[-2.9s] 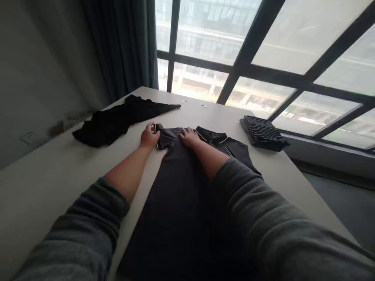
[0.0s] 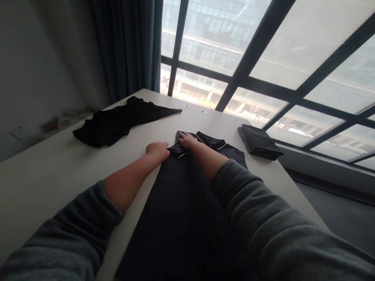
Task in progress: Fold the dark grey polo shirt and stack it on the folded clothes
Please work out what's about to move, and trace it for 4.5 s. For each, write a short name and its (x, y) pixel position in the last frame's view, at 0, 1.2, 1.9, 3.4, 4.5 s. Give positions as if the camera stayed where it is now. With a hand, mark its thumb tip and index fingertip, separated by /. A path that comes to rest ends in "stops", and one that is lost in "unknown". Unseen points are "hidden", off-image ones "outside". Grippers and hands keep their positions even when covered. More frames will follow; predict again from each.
dark grey polo shirt: (189, 199) (188, 195) (187, 196) (208, 207) (208, 207)
left hand: (167, 151)/(166, 149) (179, 167)/(173, 155) (177, 165)/(175, 152) (153, 222)/(166, 204) (136, 275)/(153, 247)
right hand: (178, 137)/(179, 133) (179, 136)/(181, 133) (181, 136)/(183, 134) (242, 200)/(241, 184) (255, 273)/(240, 238)

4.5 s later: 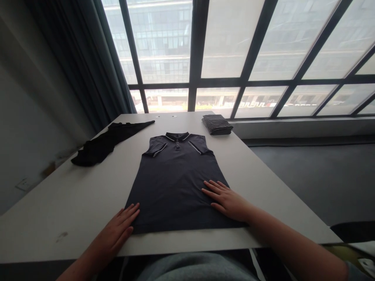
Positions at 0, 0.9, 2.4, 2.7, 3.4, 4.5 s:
dark grey polo shirt: (179, 180) (179, 180) (157, 188) (159, 185) (159, 187) (184, 180)
left hand: (131, 227)/(141, 211) (120, 224)/(117, 224) (121, 232)/(122, 234) (122, 228)/(122, 230) (121, 229)/(123, 228) (162, 213)/(168, 196)

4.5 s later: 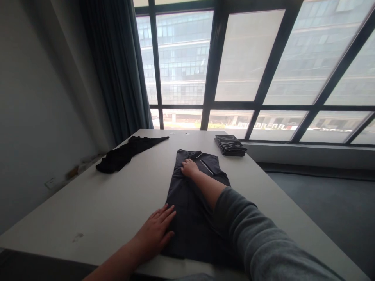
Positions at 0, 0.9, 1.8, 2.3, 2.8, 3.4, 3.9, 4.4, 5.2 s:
dark grey polo shirt: (195, 199) (190, 197) (199, 197) (199, 197) (199, 197) (200, 191) (196, 197) (192, 190) (192, 195)
left hand: (169, 232)/(177, 213) (166, 234)/(177, 216) (166, 235)/(174, 215) (155, 236)/(163, 228) (200, 230)/(204, 230) (256, 255)/(262, 255) (256, 243)/(260, 246) (234, 238)/(233, 239) (202, 243)/(208, 248)
right hand: (180, 167)/(182, 163) (177, 155)/(179, 151) (171, 171)/(174, 163) (168, 201)/(165, 187) (228, 175)/(222, 172) (228, 172)/(223, 169) (214, 159)/(213, 159) (203, 147)/(203, 151) (192, 161)/(192, 155)

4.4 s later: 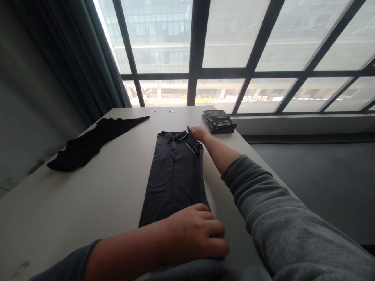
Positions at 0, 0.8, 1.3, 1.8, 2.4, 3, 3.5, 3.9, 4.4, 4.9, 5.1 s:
dark grey polo shirt: (176, 178) (176, 184) (174, 181) (174, 181) (174, 186) (174, 186) (174, 196) (174, 190) (174, 183) stops
left hand: (222, 248)/(221, 246) (185, 248)/(192, 251) (172, 196)/(176, 194) (155, 234)/(167, 216) (135, 243)/(146, 237) (140, 248)/(152, 242) (138, 263)/(149, 255) (143, 214)/(146, 208) (150, 195)/(151, 192) (149, 205)/(150, 184) (148, 222)/(148, 197)
right hand: (188, 127)/(188, 132) (176, 144)/(176, 137) (184, 193)/(176, 178) (196, 258)/(177, 230) (219, 250)/(198, 246) (207, 236)/(193, 220) (213, 256)/(201, 250) (205, 208)/(204, 207) (199, 198)/(196, 182) (206, 229)/(199, 219) (208, 227)/(201, 222)

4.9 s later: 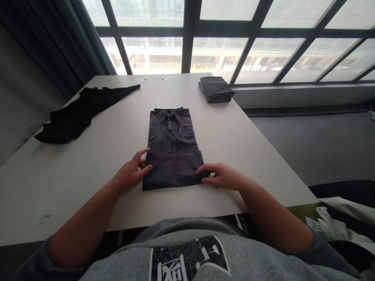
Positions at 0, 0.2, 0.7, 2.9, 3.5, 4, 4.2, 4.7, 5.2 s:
dark grey polo shirt: (172, 148) (172, 148) (174, 149) (174, 150) (175, 156) (175, 158) stops
left hand: (151, 166)/(149, 150) (152, 180)/(149, 161) (155, 175)/(156, 164) (156, 109)/(153, 105) (156, 128)/(158, 125) (152, 137)/(162, 131) (152, 133)/(161, 130) (146, 123)/(150, 121) (150, 126)/(153, 125)
right hand: (202, 180)/(196, 175) (204, 180)/(198, 177) (202, 170)/(197, 165) (185, 109)/(185, 105) (193, 126)/(186, 117) (192, 135)/(181, 130) (190, 131)/(183, 130) (199, 124)/(190, 121) (194, 124)/(190, 123)

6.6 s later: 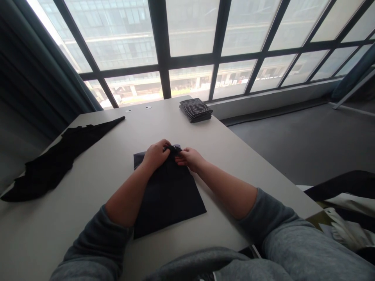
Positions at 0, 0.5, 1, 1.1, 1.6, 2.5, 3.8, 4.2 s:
left hand: (168, 150)/(170, 146) (172, 166)/(176, 157) (166, 167)/(172, 166) (166, 168)/(173, 167) (175, 166)/(177, 166) (176, 147)/(180, 149) (143, 170)/(139, 160) (138, 171)/(137, 166)
right hand: (175, 151)/(180, 152) (181, 161)/(183, 164) (185, 160)/(183, 160) (185, 162)/(184, 161) (187, 165)/(183, 165) (187, 165)/(184, 165) (188, 166)/(183, 167) (166, 156)/(160, 155)

